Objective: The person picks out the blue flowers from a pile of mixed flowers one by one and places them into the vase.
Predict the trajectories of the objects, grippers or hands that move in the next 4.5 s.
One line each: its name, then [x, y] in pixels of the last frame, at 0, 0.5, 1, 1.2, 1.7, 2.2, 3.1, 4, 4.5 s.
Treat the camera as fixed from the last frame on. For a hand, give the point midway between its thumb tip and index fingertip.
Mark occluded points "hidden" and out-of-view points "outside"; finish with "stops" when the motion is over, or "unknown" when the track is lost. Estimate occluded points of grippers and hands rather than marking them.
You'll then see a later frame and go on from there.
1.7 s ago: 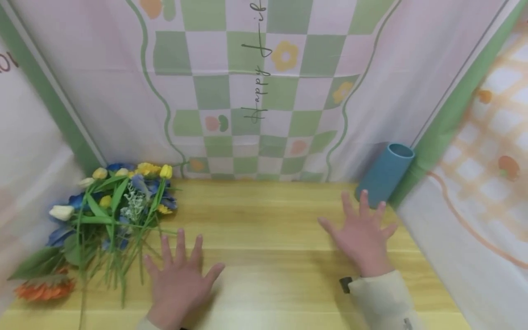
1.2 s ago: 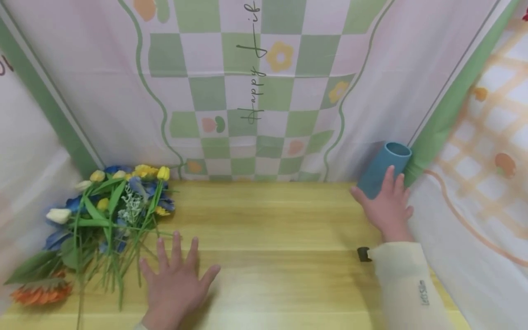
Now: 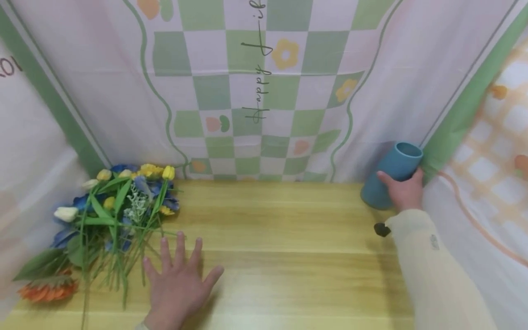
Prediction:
blue vase: [391, 175] [388, 176] [377, 183] [370, 187] [353, 191] [340, 196] [312, 208] [285, 215] [284, 215]
left hand: [221, 252] [220, 252] [222, 257] [221, 257] [216, 252] [210, 251] stops
right hand: [412, 168] [407, 173] [395, 178] [388, 182] [371, 189] [356, 191] [328, 202] [299, 210] [300, 214]

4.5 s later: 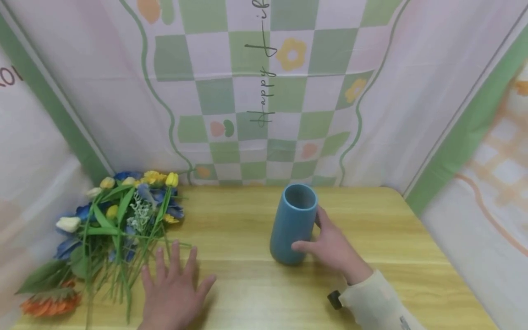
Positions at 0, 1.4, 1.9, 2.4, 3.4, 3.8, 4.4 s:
yellow tulip: [158, 218] [158, 218] [159, 219] [162, 218] [262, 252] [266, 252] [260, 252]
left hand: [215, 258] [158, 250] [160, 252] [159, 249] [270, 279] [280, 278] [216, 238]
right hand: [311, 222] [352, 241] [323, 224] [311, 217] stops

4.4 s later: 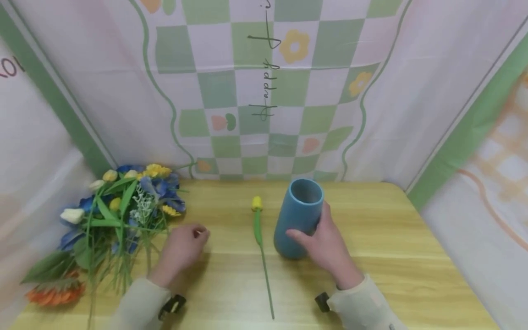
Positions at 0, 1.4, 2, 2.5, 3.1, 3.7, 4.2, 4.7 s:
cream tulip: [88, 225] [88, 224] [117, 201] [137, 187] [222, 211] [248, 247] [263, 250] [263, 249]
left hand: [218, 232] [133, 242] [141, 210] [164, 205] [236, 237] [261, 262] [274, 261] [222, 242]

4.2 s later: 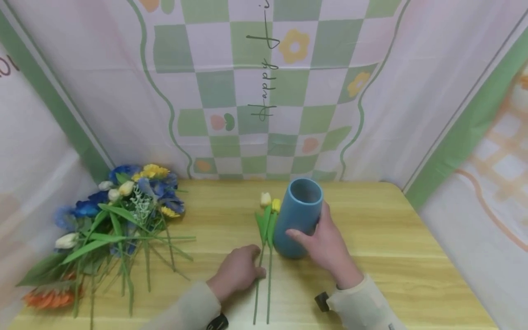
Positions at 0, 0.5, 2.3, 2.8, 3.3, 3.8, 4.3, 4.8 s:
cream tulip with curved stem: [91, 229] [91, 229] [91, 229] [90, 236] [74, 224] [56, 211] [174, 218] [234, 250]
left hand: [273, 261] [222, 243] [69, 268] [91, 258] unknown

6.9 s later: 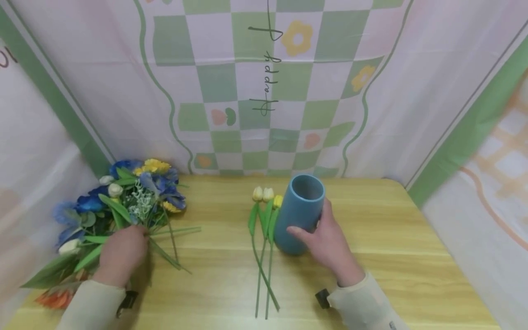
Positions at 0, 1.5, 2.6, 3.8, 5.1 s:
off-white tulip: hidden [158, 194] [258, 246] stops
yellow daisy: [167, 211] [167, 211] [167, 211] [166, 211] [170, 196]

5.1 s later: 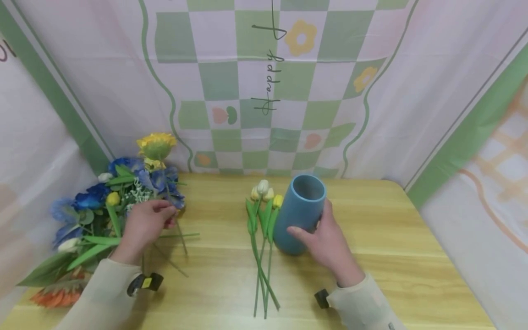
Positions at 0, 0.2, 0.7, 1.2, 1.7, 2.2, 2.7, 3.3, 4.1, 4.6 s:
yellow daisy: [170, 194] [180, 195] [240, 225] [263, 241] [262, 251] [259, 254] stops
white tulip: [119, 240] [119, 240] [119, 240] [119, 240] [119, 240] [119, 240] [132, 237] [132, 247] [117, 235] [147, 213]
left hand: [185, 207] [196, 209] [250, 238] [276, 255] [269, 257] [210, 233] [134, 237] [132, 247] [115, 226] [148, 202]

